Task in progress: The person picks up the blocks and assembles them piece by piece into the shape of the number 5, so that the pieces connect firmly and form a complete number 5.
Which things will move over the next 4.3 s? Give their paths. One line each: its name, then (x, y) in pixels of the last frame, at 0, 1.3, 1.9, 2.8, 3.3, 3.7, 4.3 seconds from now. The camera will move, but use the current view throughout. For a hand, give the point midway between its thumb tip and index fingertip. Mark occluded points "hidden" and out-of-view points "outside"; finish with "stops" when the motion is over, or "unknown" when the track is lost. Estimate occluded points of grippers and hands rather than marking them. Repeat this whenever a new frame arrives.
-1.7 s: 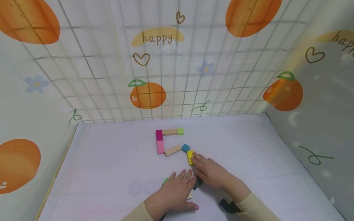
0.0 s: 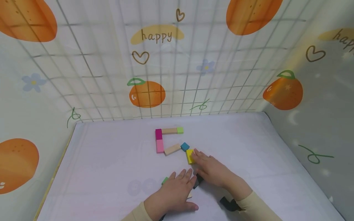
dark gray rectangular block: (197, 181) (194, 175) (195, 172) stops
pale wooden rectangular block: (189, 193) (189, 193) (189, 193) (189, 193) (189, 193) (183, 188) (182, 189)
green square block: (166, 182) (166, 182) (166, 182) (166, 182) (166, 182) (155, 176) (151, 174)
left hand: (208, 189) (210, 197) (210, 197) unknown
right hand: (204, 160) (210, 179) (211, 176) (211, 174) (209, 176) (193, 201) (198, 192)

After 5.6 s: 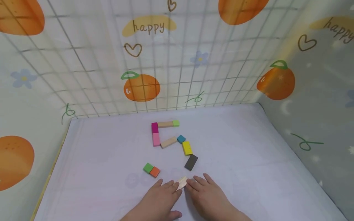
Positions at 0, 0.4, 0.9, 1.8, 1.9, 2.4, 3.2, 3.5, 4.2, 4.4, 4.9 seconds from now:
pale wooden rectangular block: (181, 184) (182, 179) (185, 176) (186, 176) (186, 176) (185, 175) (183, 174) (182, 173) (184, 175) stops
right hand: (199, 188) (200, 186) (208, 172) stops

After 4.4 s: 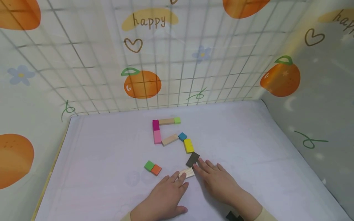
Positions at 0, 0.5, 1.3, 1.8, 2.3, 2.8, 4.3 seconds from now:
orange square block: (157, 169) (157, 169) (157, 169) (161, 171) (165, 172) (170, 175) (174, 179)
left hand: (199, 195) (199, 193) (198, 193) (177, 181) (181, 190) (185, 192) (187, 192)

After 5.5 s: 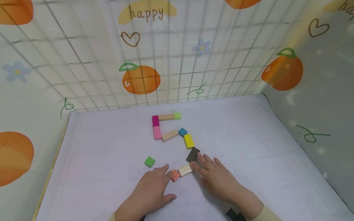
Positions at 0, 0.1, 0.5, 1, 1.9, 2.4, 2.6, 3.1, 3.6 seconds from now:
green square block: (149, 161) (149, 161) (149, 161) (153, 163) (164, 169) stops
left hand: (185, 181) (181, 177) (183, 179) (169, 174) (181, 181) (182, 181) (182, 182) (182, 179) (178, 174)

